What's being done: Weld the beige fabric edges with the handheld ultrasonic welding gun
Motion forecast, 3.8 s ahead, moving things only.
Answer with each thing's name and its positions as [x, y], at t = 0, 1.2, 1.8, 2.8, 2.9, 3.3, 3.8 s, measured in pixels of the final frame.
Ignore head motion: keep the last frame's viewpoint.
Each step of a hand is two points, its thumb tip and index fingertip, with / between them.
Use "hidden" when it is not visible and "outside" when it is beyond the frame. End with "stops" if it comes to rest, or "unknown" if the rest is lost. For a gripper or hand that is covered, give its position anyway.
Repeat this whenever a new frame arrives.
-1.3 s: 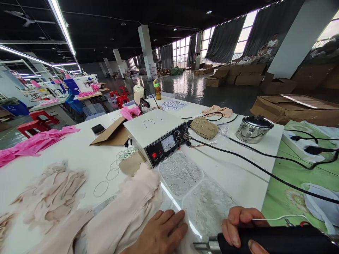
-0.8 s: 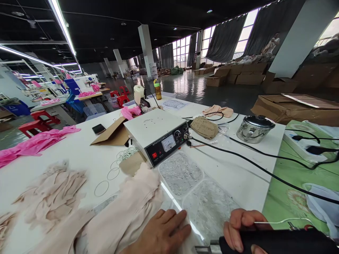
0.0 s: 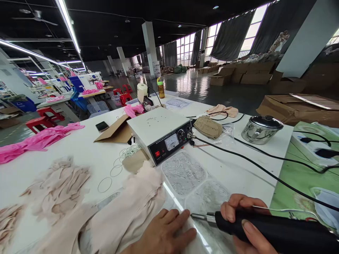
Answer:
black handheld ultrasonic welding gun: [265, 229] [264, 229] [275, 235] [271, 237] [271, 237] [269, 237] [263, 232]
beige fabric piece: [183, 235] [184, 237] [186, 239] [189, 243] [188, 243] [186, 243] [184, 243]
left hand: [191, 247]/[194, 231] [193, 248]/[195, 231] [187, 238]/[193, 226] [188, 242]/[196, 236] [189, 243]/[196, 236] [193, 251]/[197, 239] outside/[197, 244]
right hand: [246, 216]/[244, 207] [247, 221]/[245, 213] [258, 223]/[254, 215] unknown

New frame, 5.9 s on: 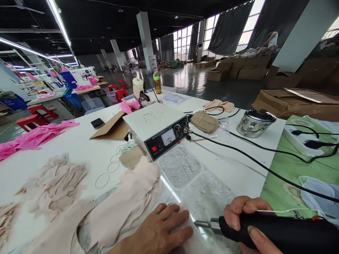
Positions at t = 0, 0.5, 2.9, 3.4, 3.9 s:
black handheld ultrasonic welding gun: [268, 230] [273, 236] hidden hidden [277, 240]
left hand: [186, 248]/[191, 231] [186, 245]/[193, 235] outside/[198, 245] outside/[200, 247] outside/[200, 249]
right hand: [253, 221]/[249, 214] [264, 227]/[257, 220] unknown

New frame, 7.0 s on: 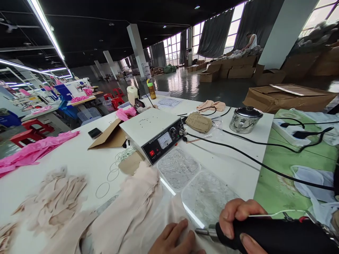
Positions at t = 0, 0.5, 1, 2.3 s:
black handheld ultrasonic welding gun: [266, 236] hidden hidden outside
beige fabric piece: [183, 224] [180, 224] [180, 224] [175, 243]
left hand: [200, 252]/[199, 243] [202, 253]/[200, 242] [203, 253]/[200, 242] outside

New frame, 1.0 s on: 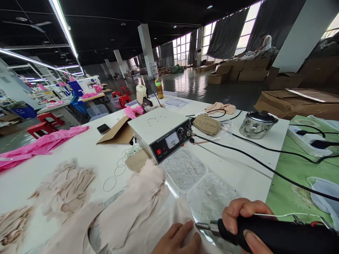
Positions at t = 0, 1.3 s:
beige fabric piece: [185, 224] [181, 242]
left hand: outside/[205, 245] outside

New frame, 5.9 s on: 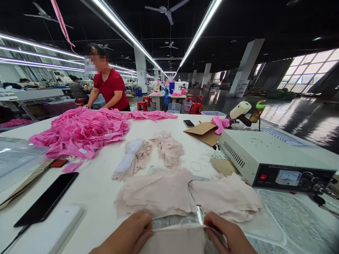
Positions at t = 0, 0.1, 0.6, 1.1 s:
beige fabric piece: [176, 240] [173, 222] [213, 194] [233, 197]
left hand: [148, 228]/[147, 237] [148, 206]/[143, 216] [185, 193]/[187, 199] [216, 202]/[215, 196]
right hand: [207, 225]/[207, 235] [202, 206]/[202, 216] [220, 181]/[220, 179] [262, 218]/[253, 218]

